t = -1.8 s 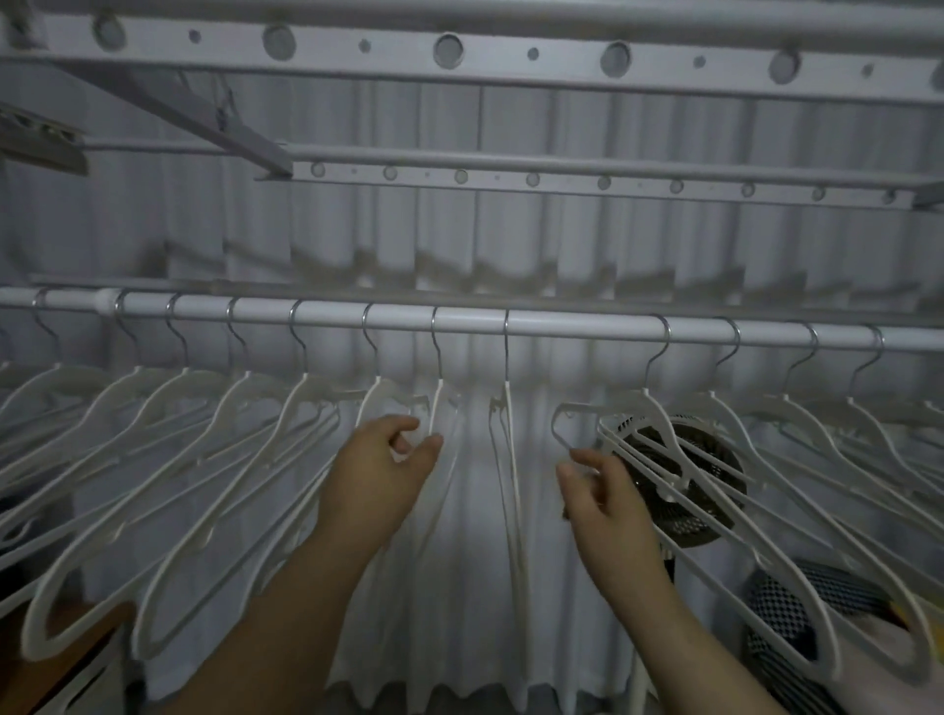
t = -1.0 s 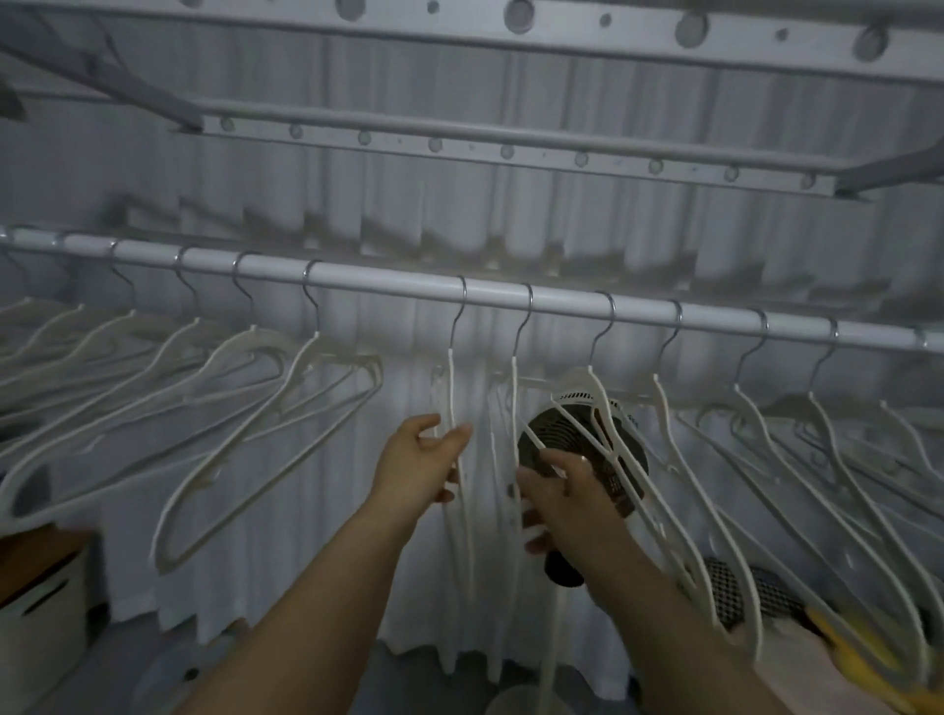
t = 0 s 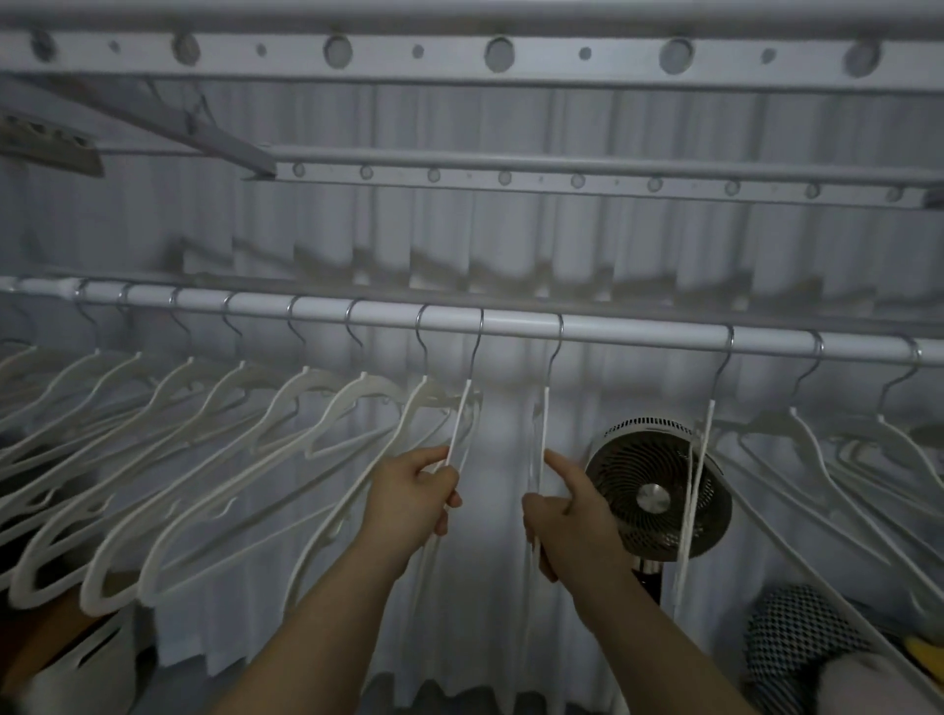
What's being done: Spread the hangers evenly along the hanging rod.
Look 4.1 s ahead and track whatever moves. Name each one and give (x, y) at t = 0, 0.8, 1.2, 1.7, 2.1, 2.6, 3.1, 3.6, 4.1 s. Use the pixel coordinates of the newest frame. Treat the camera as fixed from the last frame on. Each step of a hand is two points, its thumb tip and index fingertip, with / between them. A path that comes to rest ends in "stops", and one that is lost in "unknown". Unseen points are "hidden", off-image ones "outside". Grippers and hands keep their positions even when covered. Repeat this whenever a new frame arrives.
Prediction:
white plastic hanger: (698, 509) (698, 509) (698, 509) (709, 520) (653, 505) (590, 500) (591, 504) (623, 504) (623, 504)
white plastic hanger: (855, 516) (855, 516) (855, 516) (794, 523) (770, 513) (689, 504) (670, 513) (682, 513) (682, 513)
left hand: (444, 462)/(451, 437) (461, 424)/(454, 409) (706, 450)/(706, 437) (779, 507)/(721, 471) (690, 503)/(670, 462) (608, 497)/(593, 458) (593, 500)/(585, 461) (681, 434)/(665, 414) outside
right hand: (524, 498)/(531, 447) (526, 481)/(575, 426) (842, 487)/(845, 443) (782, 503)/(783, 478) (774, 480)/(746, 468) (692, 480)/(677, 445) (665, 482)/(656, 444) (873, 481)/(812, 433) outside

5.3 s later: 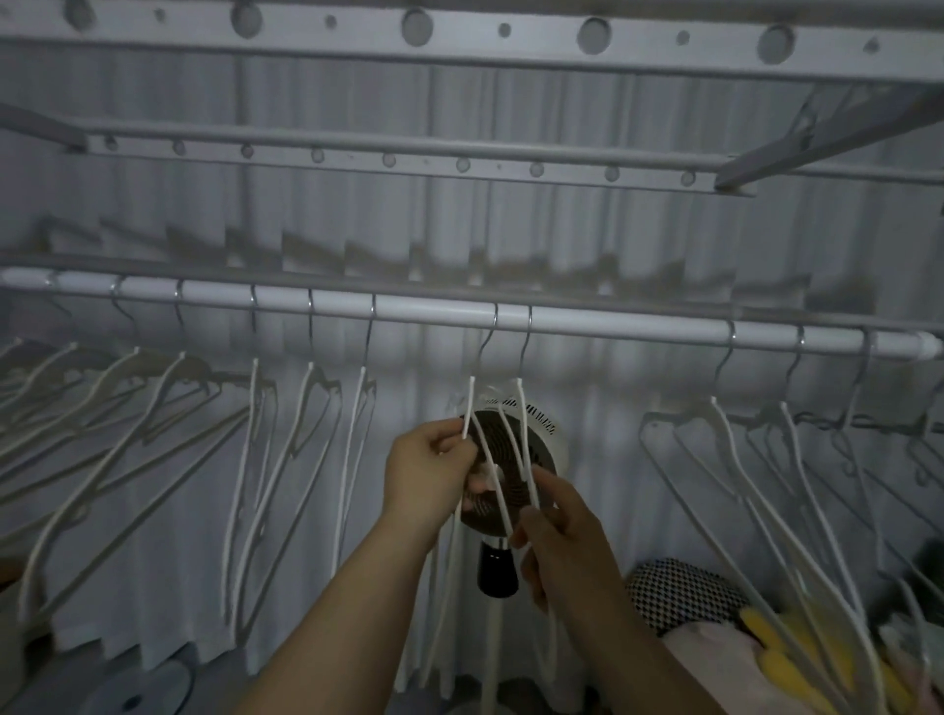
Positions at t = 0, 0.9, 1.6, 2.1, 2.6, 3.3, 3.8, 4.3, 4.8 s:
white plastic hanger: (460, 486) (413, 483) (423, 482) stops
white plastic hanger: (528, 494) (497, 497) (483, 499) stops
white plastic hanger: (760, 516) (760, 516) (760, 516) (760, 516) (706, 524) (573, 511) (563, 516) (568, 503) (568, 503)
white plastic hanger: (819, 516) (819, 516) (819, 516) (819, 516) (825, 534) (675, 524) (664, 530) (664, 520) (664, 520)
left hand: (465, 442)/(479, 421) (419, 439)/(432, 422) (623, 410)/(636, 391) (813, 523)/(729, 466) (721, 504)/(683, 461) (572, 488)/(574, 453) (563, 488)/(561, 450) (644, 423)/(672, 427) (876, 482)/(836, 449)
right hand: (520, 505)/(508, 464) (485, 500)/(482, 461) (858, 487)/(856, 457) (884, 556)/(874, 495) (847, 540)/(824, 486) (682, 532)/(666, 482) (665, 529)/(659, 480) (850, 527)/(785, 471) outside

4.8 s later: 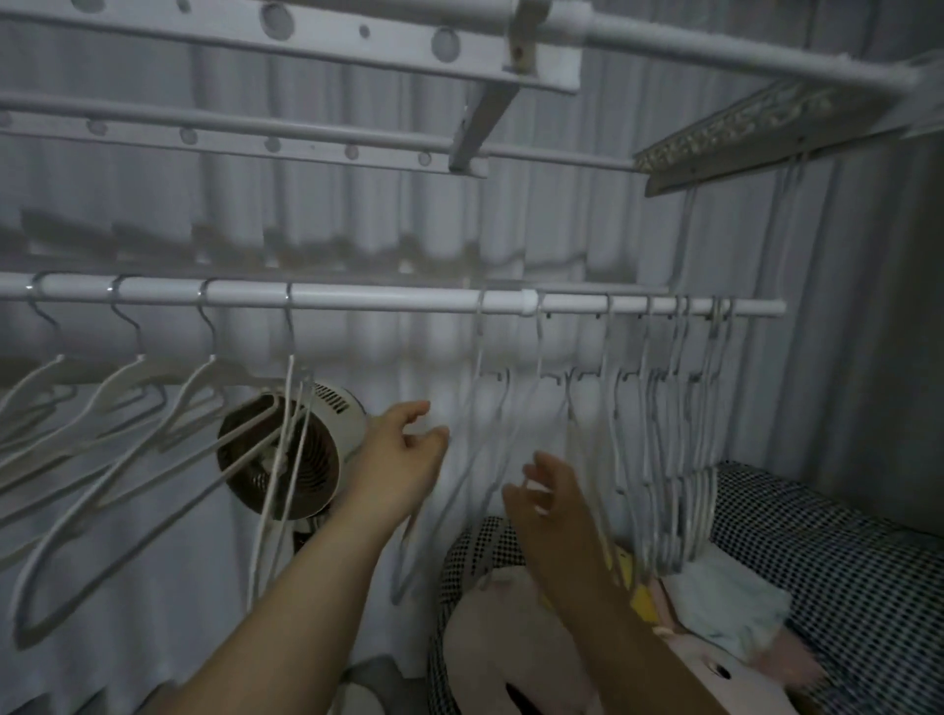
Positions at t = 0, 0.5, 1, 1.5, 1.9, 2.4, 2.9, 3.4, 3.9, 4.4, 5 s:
gray wire hanger: (450, 472) (462, 467) (410, 447) (358, 447) (332, 465) (335, 475) stops
gray wire hanger: (509, 464) (509, 464) (511, 451) (504, 444) (428, 470) (439, 475) (407, 472) stops
gray wire hanger: (597, 472) (597, 472) (597, 472) (597, 472) (597, 472) (597, 472) (597, 472) (597, 472) (597, 472) (619, 468) (522, 458)
gray wire hanger: (634, 472) (634, 472) (634, 472) (634, 472) (634, 472) (634, 472) (634, 472) (634, 472) (645, 455) (638, 452) (631, 445)
left hand: (438, 416)/(429, 392) (452, 461)/(469, 454) (399, 439)/(421, 452) (352, 441)/(373, 426) (315, 459)/(343, 448) (321, 467)/(340, 454) (324, 421)/(316, 393) (597, 437)/(588, 413) (618, 454)/(612, 453) (639, 465)/(660, 483) (532, 452)/(562, 457)
right hand: (501, 481)/(519, 445) (475, 495)/(495, 463) (476, 443)/(478, 465) (476, 450)/(456, 441) (406, 450)/(389, 462) (410, 458)/(389, 462) (475, 434)/(462, 449) (668, 446)/(654, 425) (675, 425)/(665, 399) (653, 433)/(649, 416) (633, 427)/(633, 410)

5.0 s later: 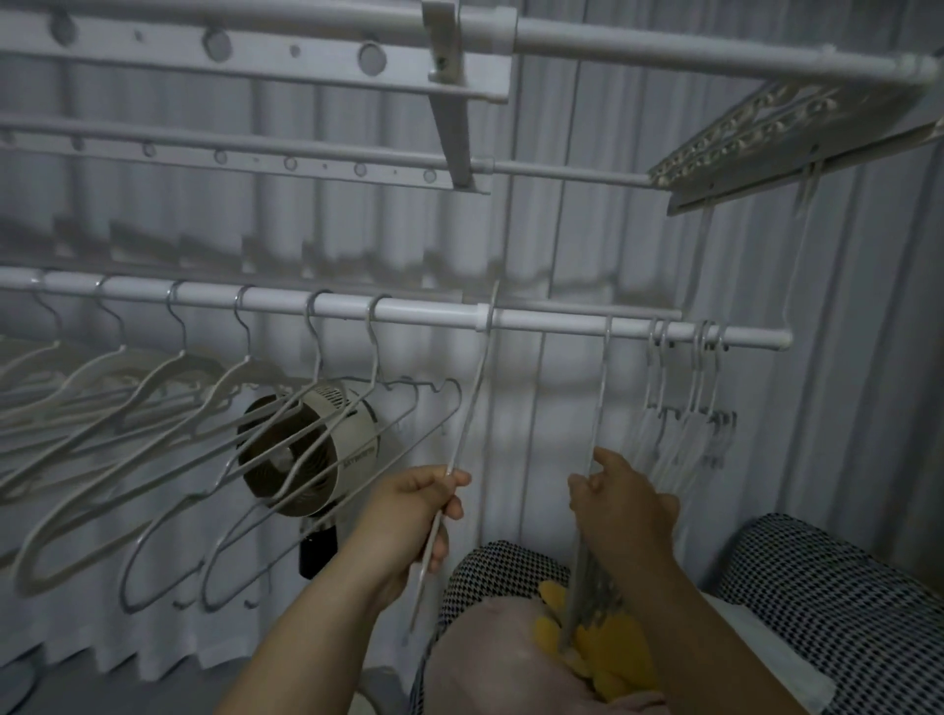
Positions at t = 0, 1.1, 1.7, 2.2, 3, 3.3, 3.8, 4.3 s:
gray wire hanger: (451, 479) (395, 483) (396, 485) (396, 494) stops
gray wire hanger: (587, 479) (514, 486) (491, 488) (476, 501) stops
gray wire hanger: (631, 472) (631, 472) (631, 472) (631, 472) (631, 472) (637, 499) (559, 493) (526, 489)
gray wire hanger: (646, 475) (646, 475) (646, 475) (646, 475) (646, 475) (663, 499) (613, 491) (591, 489)
gray wire hanger: (671, 475) (671, 475) (671, 475) (671, 475) (685, 509) (662, 473) stops
gray wire hanger: (683, 476) (683, 476) (683, 476) (683, 476) (703, 510) (678, 474) stops
left hand: (449, 474)/(473, 482) (378, 470)/(394, 477) (378, 465)/(391, 470) (352, 437)/(364, 410) (747, 541)/(694, 507) (655, 524)/(631, 488) (550, 507)/(545, 475) (509, 501)/(508, 466)
right hand: (578, 459)/(590, 441) (503, 463)/(515, 435) (480, 466)/(490, 443) (496, 450)/(511, 416) (723, 468)/(704, 455) (668, 469)/(663, 436) (598, 462)/(589, 450) (572, 454)/(564, 434)

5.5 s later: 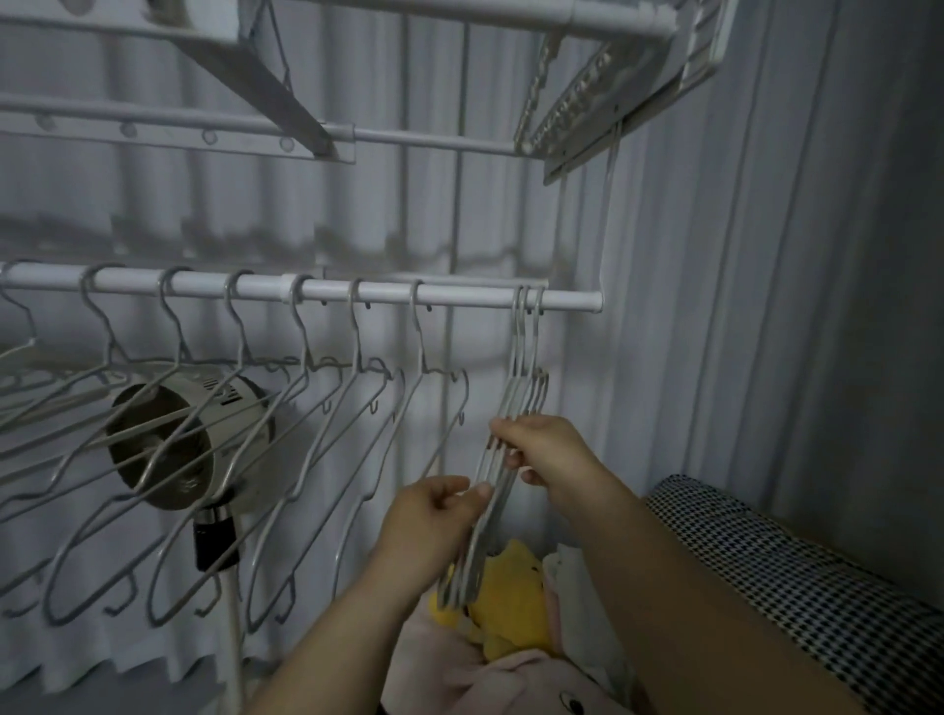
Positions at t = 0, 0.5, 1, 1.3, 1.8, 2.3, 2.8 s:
gray wire hanger: (484, 472) (462, 480) (447, 473) (455, 477) (454, 478) (448, 481) (446, 474)
gray wire hanger: (497, 472) (528, 469) (514, 461) (519, 465) (520, 475) stops
gray wire hanger: (510, 472) (543, 467) (530, 459) (533, 464) (614, 460) (604, 473) (604, 473)
left hand: (481, 473)/(469, 477) (453, 480)/(465, 501) (440, 483)/(442, 502) (449, 482)/(455, 501) (449, 484)/(451, 505) (447, 482)/(437, 462) (433, 509)/(427, 478)
right hand: (487, 419)/(494, 437) (520, 431)/(521, 447) (515, 433)/(511, 450) (510, 429)/(513, 449) (585, 416)/(581, 437) (601, 390)/(608, 381) (498, 422)/(516, 384)

